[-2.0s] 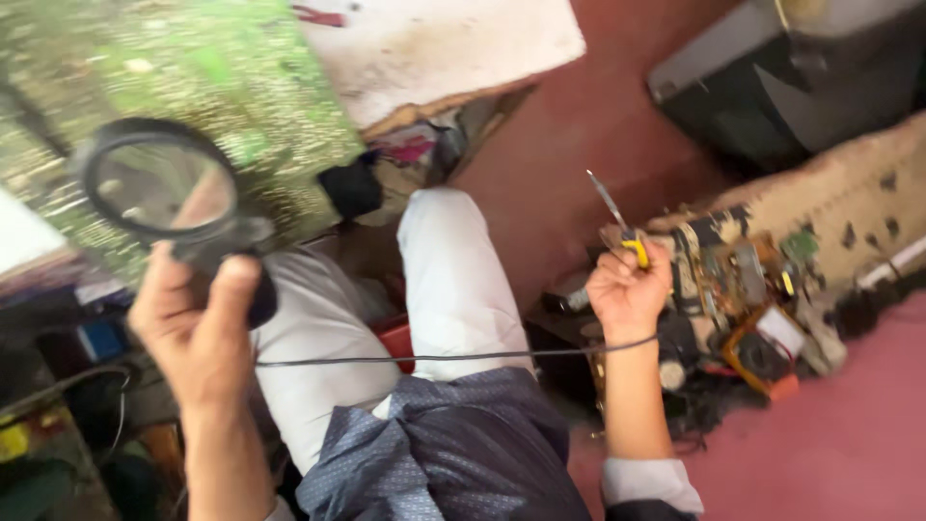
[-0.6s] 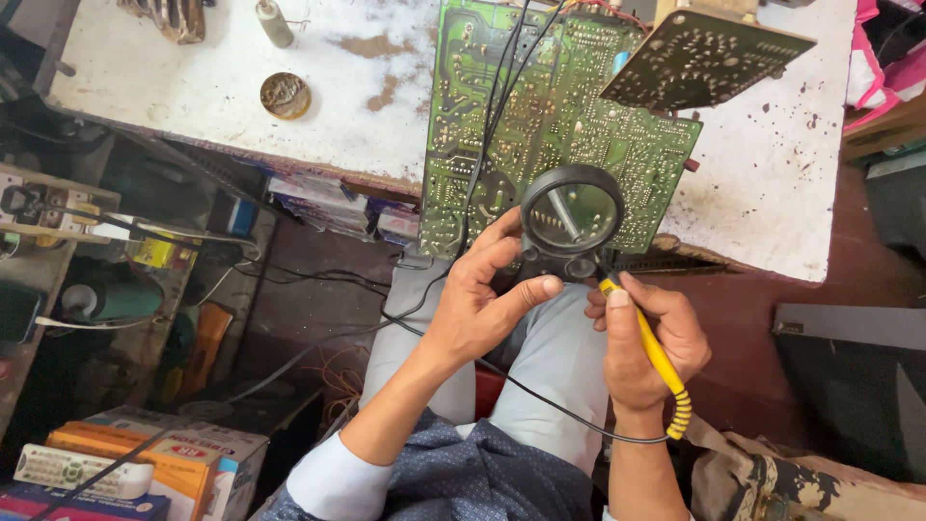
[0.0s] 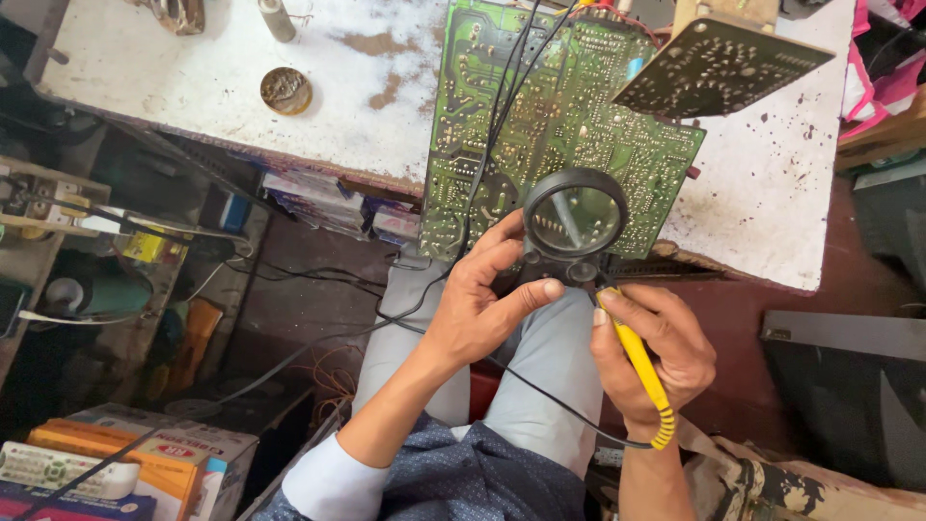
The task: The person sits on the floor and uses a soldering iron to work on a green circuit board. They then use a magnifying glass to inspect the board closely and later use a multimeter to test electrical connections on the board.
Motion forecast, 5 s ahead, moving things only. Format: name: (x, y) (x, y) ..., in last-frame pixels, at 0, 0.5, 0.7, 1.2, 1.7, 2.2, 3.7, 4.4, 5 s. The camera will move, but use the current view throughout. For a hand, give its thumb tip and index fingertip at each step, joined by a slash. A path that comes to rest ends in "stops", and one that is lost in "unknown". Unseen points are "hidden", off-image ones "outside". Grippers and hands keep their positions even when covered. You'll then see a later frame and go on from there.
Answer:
yellow soldering iron: (616, 311) (616, 309) (610, 310) (580, 313) (612, 313) (599, 311) (606, 307) stops
right hand: (601, 312)/(612, 293) (600, 310)/(609, 294) (593, 308)/(598, 294) (566, 308)/(571, 297) (604, 312)/(614, 295) (588, 307)/(597, 290) (592, 305)/(596, 291) (597, 303)/(605, 292) (613, 310)/(616, 294)

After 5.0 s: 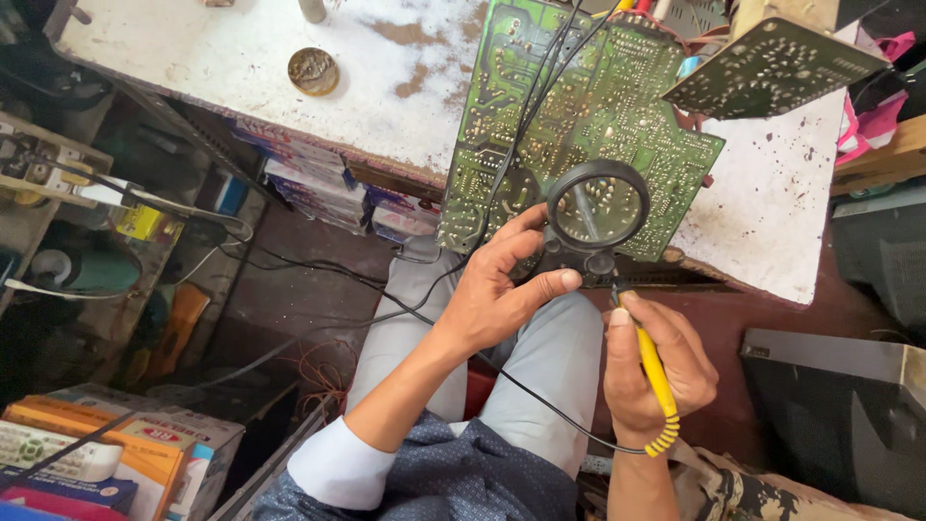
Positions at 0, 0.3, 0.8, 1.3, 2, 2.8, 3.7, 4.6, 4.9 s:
yellow soldering iron: (627, 311) (622, 309) (630, 301) (646, 300) (657, 286) (664, 289) (657, 297) (649, 311) (668, 301)
right hand: (626, 311)/(631, 294) (615, 306)/(622, 289) (631, 296)/(635, 280) (658, 295)/(657, 279) (677, 283)/(662, 280) (688, 287)/(670, 282) (680, 294)/(662, 290) (665, 317)/(661, 304) (698, 301)/(676, 297)

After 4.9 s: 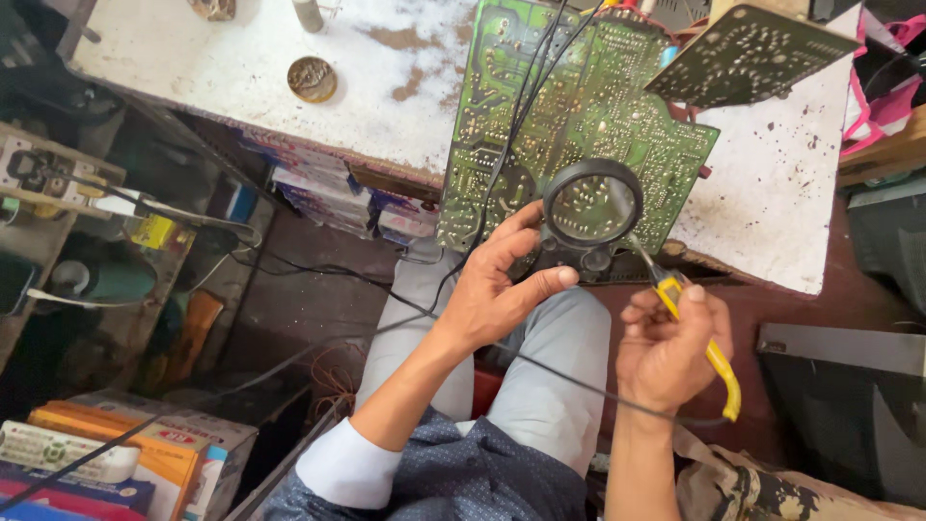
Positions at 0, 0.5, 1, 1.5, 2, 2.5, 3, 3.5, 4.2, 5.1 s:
yellow soldering iron: (670, 294) (657, 282) (661, 281) (655, 279) (656, 284) (648, 286) (648, 286) (644, 287) (643, 292) (633, 292)
right hand: (700, 293)/(678, 290) (682, 279)/(659, 276) (686, 279)/(663, 280) (681, 273)/(658, 275) (685, 280)/(663, 283) (674, 282)/(658, 289) (674, 281)/(655, 287) (666, 284)/(651, 287) (665, 294)/(650, 295) (649, 291)/(640, 285)

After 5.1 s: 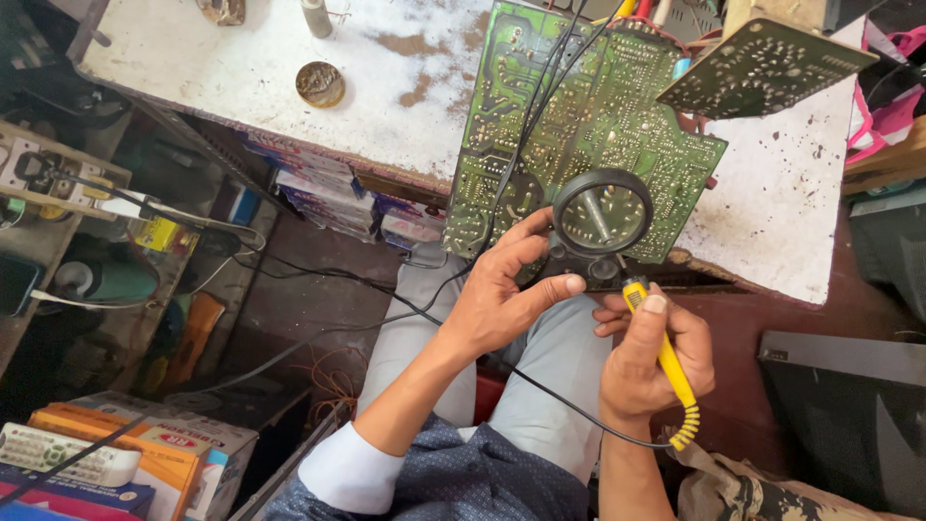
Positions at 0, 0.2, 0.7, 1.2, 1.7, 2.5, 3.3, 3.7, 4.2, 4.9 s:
black magnifying glass: (590, 243) (591, 242) (590, 241) (590, 241) (590, 240) (587, 244) (586, 244) (585, 244) (594, 251) (559, 267)
yellow soldering iron: (638, 300) (645, 296) (672, 291) (671, 283) (675, 289) (635, 301) (627, 308) (630, 307) (672, 318) (641, 336)
left hand: (578, 288)/(573, 253) (577, 288)/(572, 254) (576, 287)/(572, 252) (577, 284)/(566, 255) (577, 285)/(570, 251) (575, 288)/(570, 254) (576, 289)/(570, 253) (575, 288)/(569, 254) (584, 297)/(577, 260) (548, 309)/(548, 280)
right hand: (655, 299)/(645, 292) (667, 296)/(652, 290) (703, 290)/(683, 293) (698, 279)/(678, 284) (705, 285)/(682, 290) (649, 297)/(643, 290) (631, 301)/(634, 291) (638, 303)/(639, 291) (690, 323)/(689, 312) (656, 351)/(658, 333)

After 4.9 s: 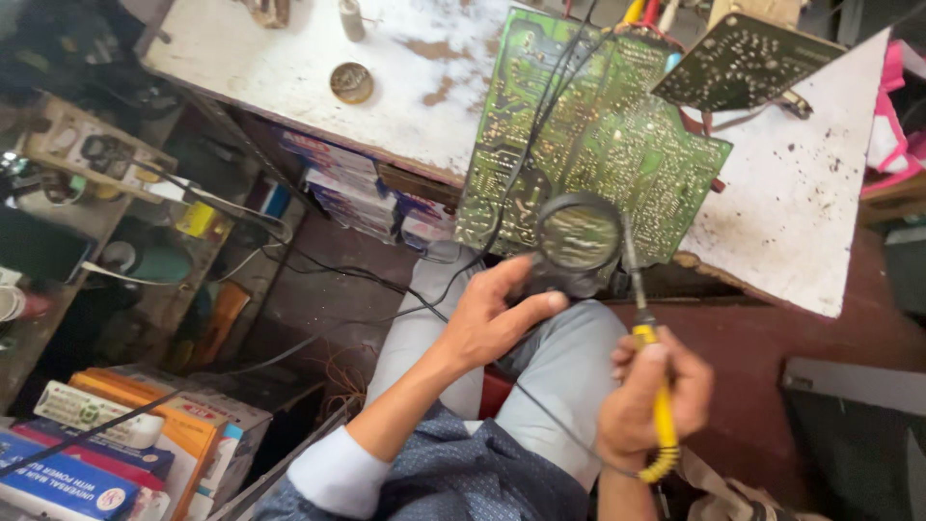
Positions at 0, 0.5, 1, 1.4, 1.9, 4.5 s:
black magnifying glass: (567, 263) (331, 253) (272, 38) outside (404, 70) (398, 77)
yellow soldering iron: (647, 339) (387, 262) (218, 38) stops
left hand: (554, 303)/(556, 277) (383, 306)/(361, 267) (268, 102)/(220, 56) (218, 18)/outside (409, 115)/(370, 99) (174, 187)/(120, 153)
right hand: (659, 351)/(663, 335) (388, 297)/(384, 249) (453, 316)/(441, 306) (556, 347)/(546, 338) (585, 346)/(576, 334) (618, 450)/(635, 443)

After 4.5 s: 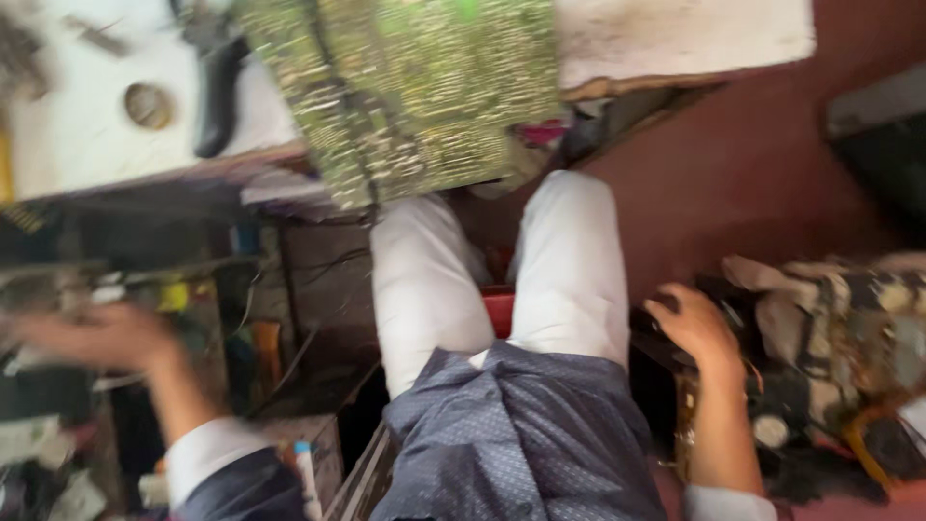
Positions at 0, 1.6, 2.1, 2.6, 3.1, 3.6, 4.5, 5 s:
yellow and black analog multimeter: (890, 431) outside (823, 370) (690, 283) (629, 272) (676, 108) outside outside
red and black test probes: hidden hidden hidden hidden hidden (745, 239) (826, 218) (647, 177)
left hand: (76, 295)/(1, 294) (447, 272)/(439, 273) (530, 294)/(530, 282) (711, 265)/(658, 227) (650, 248)/(630, 206) (627, 46)/(614, 39) outside (661, 188)/(683, 188)
right hand: (646, 300)/(664, 284) (891, 409)/outside (799, 334)/(889, 354) (667, 318)/(745, 268) (697, 240)/(675, 221) (766, 296)/(774, 254) (850, 251)/(821, 207) (664, 240)/(653, 217)

